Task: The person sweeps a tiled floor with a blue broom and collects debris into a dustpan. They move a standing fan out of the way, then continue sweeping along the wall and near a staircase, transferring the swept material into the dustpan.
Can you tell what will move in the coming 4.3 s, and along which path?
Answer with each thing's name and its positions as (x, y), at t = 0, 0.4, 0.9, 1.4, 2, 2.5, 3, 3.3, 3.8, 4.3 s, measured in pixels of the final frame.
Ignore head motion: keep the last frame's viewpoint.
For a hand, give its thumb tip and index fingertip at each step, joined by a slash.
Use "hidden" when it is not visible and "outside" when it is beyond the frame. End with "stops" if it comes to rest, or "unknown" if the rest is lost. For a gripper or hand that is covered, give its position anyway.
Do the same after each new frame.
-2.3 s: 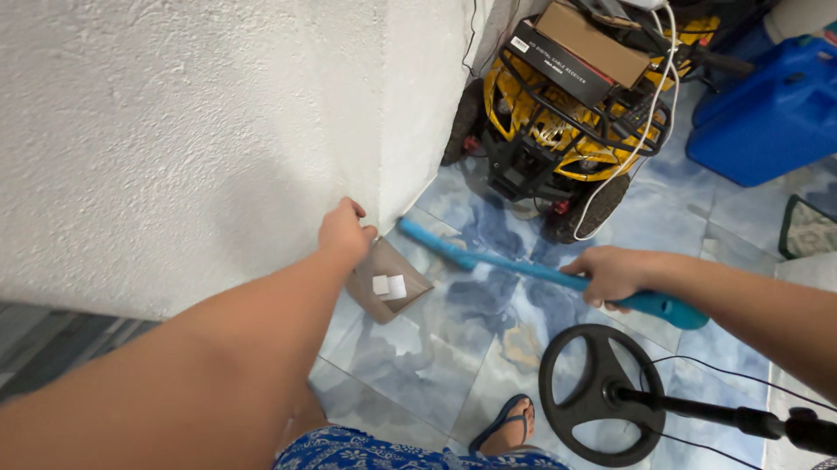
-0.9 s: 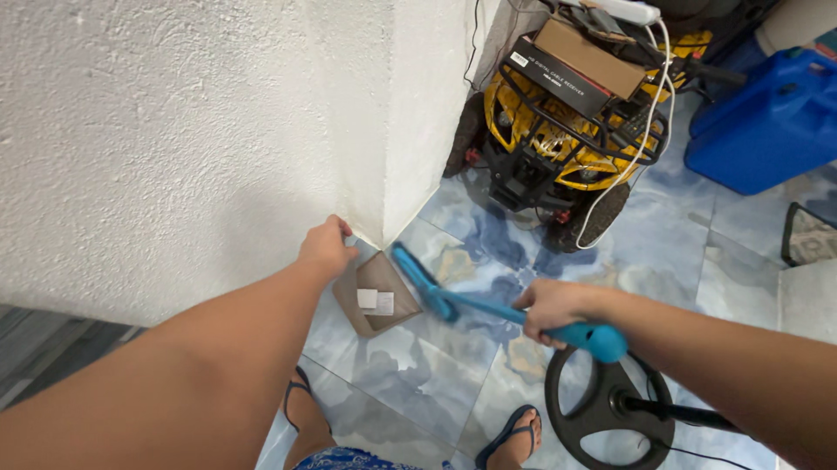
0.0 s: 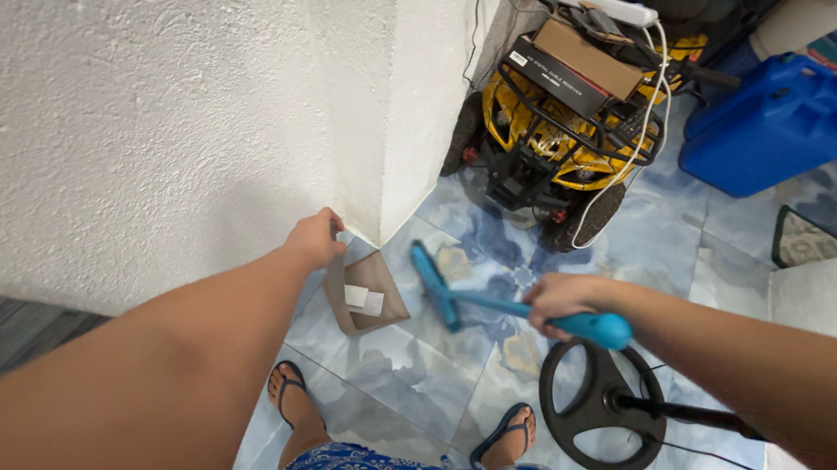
blue broom: (497, 304) (523, 281) (597, 274) (565, 291) (576, 272) (553, 253) (539, 245) (516, 226) (538, 254) (525, 271)
brown long-handled dustpan: (358, 291) (360, 289) (389, 287) (398, 280) (370, 279) (350, 284) (351, 289) (345, 290) (354, 286) (353, 291)
left hand: (342, 249)/(337, 228) (348, 239)/(341, 218) (383, 229)/(379, 208) (386, 225)/(381, 205) (355, 224)/(348, 204) (329, 226)/(321, 206) (321, 234)/(312, 215) (320, 236)/(310, 216) (333, 232)/(325, 212) (330, 232)/(321, 213)
right hand: (541, 327)/(519, 310) (579, 303)/(552, 288) (626, 298)/(618, 296) (608, 315)/(593, 306) (603, 303)/(608, 306) (607, 283)/(601, 280) (563, 266)/(568, 265) (556, 253)/(560, 255) (621, 280)/(576, 264) (583, 302)/(572, 301)

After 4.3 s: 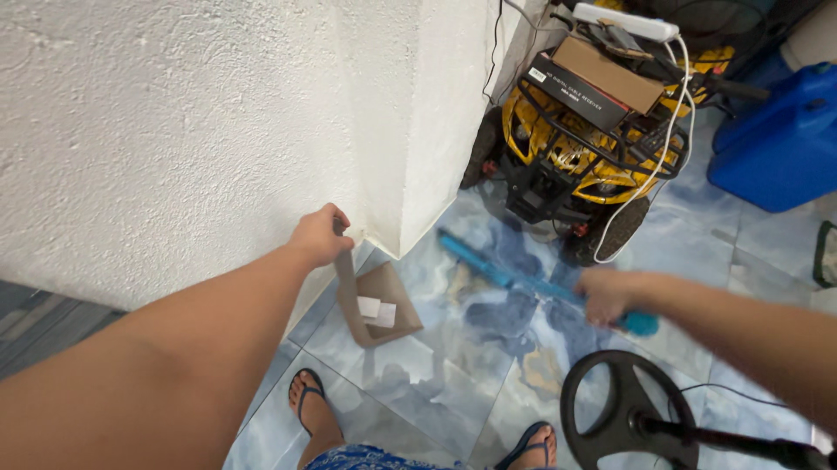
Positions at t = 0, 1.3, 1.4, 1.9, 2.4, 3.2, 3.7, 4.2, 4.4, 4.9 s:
blue broom: (543, 287) (541, 298) (562, 296) (547, 324) (551, 282) (521, 293) (540, 284) (497, 324) (505, 337) (528, 328)
brown long-handled dustpan: (371, 303) (372, 307) (371, 306) (368, 308) (365, 309) (362, 308) (356, 318) (352, 311) (354, 312) (345, 357)
left hand: (351, 244)/(343, 226) (352, 246)/(346, 226) (351, 247)/(346, 227) (351, 249)/(346, 229) (350, 249)/(344, 230) (338, 254)/(332, 233) (348, 263)/(343, 240) (351, 274)/(345, 248) (346, 273)/(339, 247) (335, 311)/(325, 288)
right hand: (603, 321)/(591, 319) (588, 325)/(583, 320) (621, 317)/(616, 314) (582, 348)/(587, 352) (611, 297)/(596, 292) (600, 314)/(558, 297) (590, 310)/(571, 293) (524, 387)/(523, 360) (554, 392)/(536, 349) (576, 377)/(559, 351)

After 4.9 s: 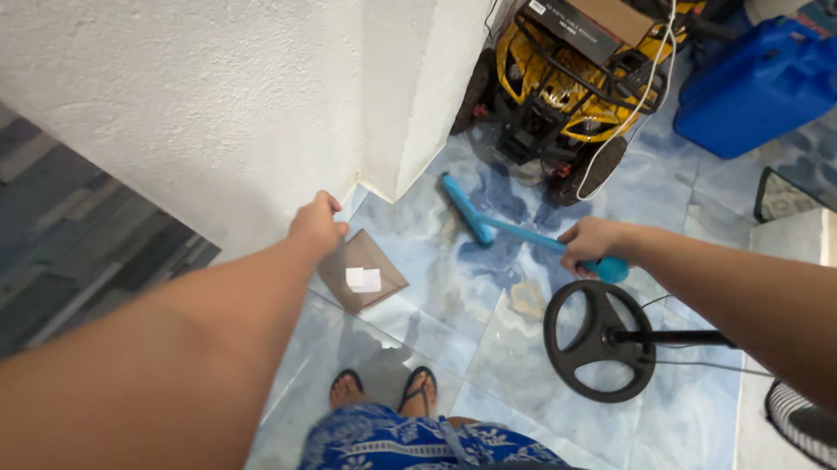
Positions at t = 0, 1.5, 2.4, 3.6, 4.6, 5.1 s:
blue broom: (527, 235) (464, 327) (477, 330) (415, 313) (420, 242) (398, 298)
brown long-handled dustpan: (357, 270) (329, 284) (315, 292) (297, 293) (274, 294) (285, 299)
left hand: (346, 227)/(334, 206) (321, 242)/(317, 221) (301, 244)/(300, 221) (284, 248)/(274, 227) (252, 257)/(233, 242) (270, 256)/(254, 239)
right hand: (571, 270)/(553, 255) (506, 373)/(490, 344) (524, 368)/(520, 367) (480, 352)/(454, 318) (493, 266)/(459, 245) (470, 325)/(439, 303)

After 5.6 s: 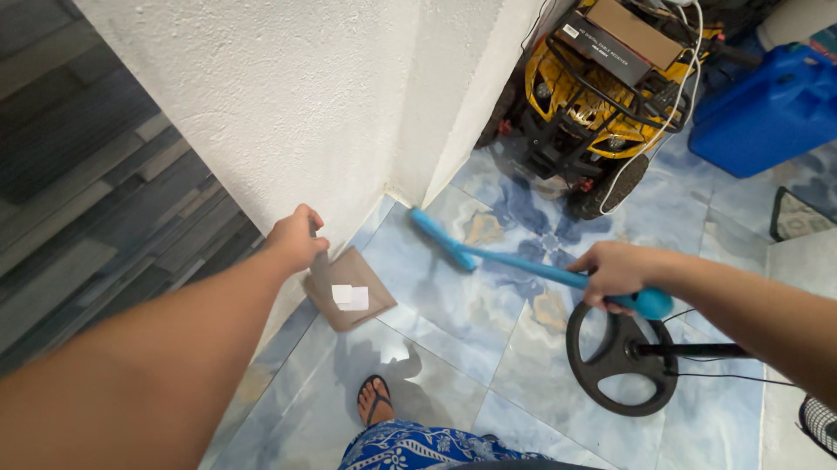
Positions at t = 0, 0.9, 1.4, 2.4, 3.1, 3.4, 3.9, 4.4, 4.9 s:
blue broom: (527, 265) (515, 288) (472, 293) (483, 280) (441, 283) (483, 261) (451, 252) (485, 259) (441, 275)
brown long-handled dustpan: (344, 289) (346, 297) (339, 291) (339, 296) (331, 291) (334, 292) (326, 292) (330, 293) (317, 298)
left hand: (326, 245)/(316, 225) (328, 248)/(322, 227) (327, 247)/(321, 226) (319, 254)/(311, 234) (317, 249)/(302, 233) (316, 249)/(304, 232) (311, 256)/(293, 238) (310, 257)/(296, 238) (302, 263)/(287, 245)
right hand: (599, 302)/(561, 277) (583, 325)/(548, 297) (555, 329)/(516, 300) (574, 309)/(534, 283) (515, 307)/(485, 290) (567, 286)/(528, 263) (489, 279)/(485, 276) (575, 284)/(532, 264) (511, 292)/(483, 281)

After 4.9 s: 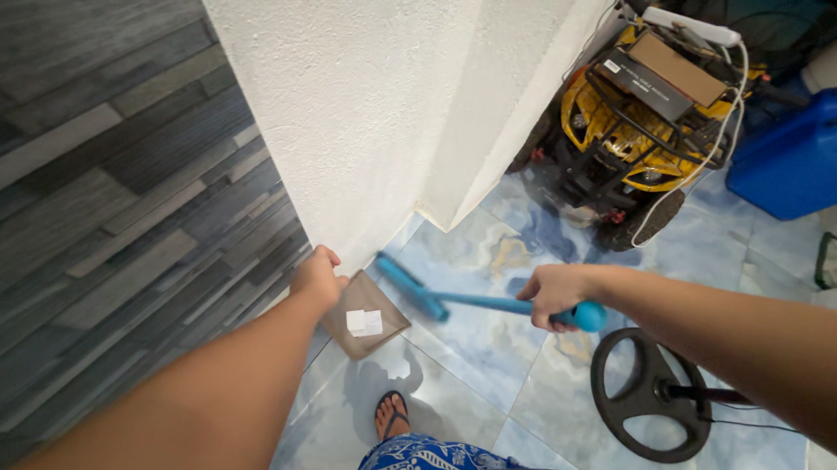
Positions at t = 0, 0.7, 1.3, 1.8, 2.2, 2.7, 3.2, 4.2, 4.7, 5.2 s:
blue broom: (481, 302) (513, 272) (524, 293) (608, 298) (714, 352) outside outside outside outside outside
brown long-handled dustpan: (358, 315) (360, 318) (361, 317) (374, 315) (405, 306) stops
black standing fan: (719, 396) (719, 396) (719, 396) (719, 396) (719, 396) (719, 396) (719, 396) outside outside outside
left hand: (346, 280)/(333, 261) (345, 282)/(334, 262) (342, 292)/(330, 272) (340, 300)/(340, 278) (503, 237)/(486, 243) outside outside outside outside outside
right hand: (553, 324)/(522, 311) (572, 300)/(546, 283) (621, 320)/(575, 300) (690, 349)/(653, 314) (804, 419)/(751, 377) outside outside outside outside outside

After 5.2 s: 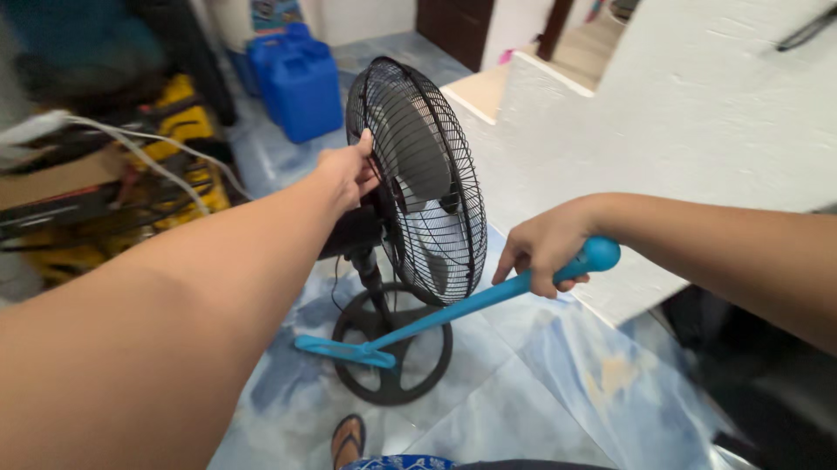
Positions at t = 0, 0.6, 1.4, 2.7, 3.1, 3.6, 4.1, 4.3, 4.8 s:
blue broom: (451, 312) (358, 340) (176, 330) (185, 354) (195, 420) outside outside outside outside
black standing fan: (379, 235) (276, 273) (158, 275) (120, 259) stops
left hand: (371, 132)/(373, 152) (232, 168)/(238, 187) (81, 182)/(89, 197) outside outside outside outside outside outside
right hand: (556, 293)/(500, 289) (454, 302)/(412, 302) (248, 307)/(234, 307) (251, 319)/(237, 317) (250, 378)/(238, 375) outside outside outside outside

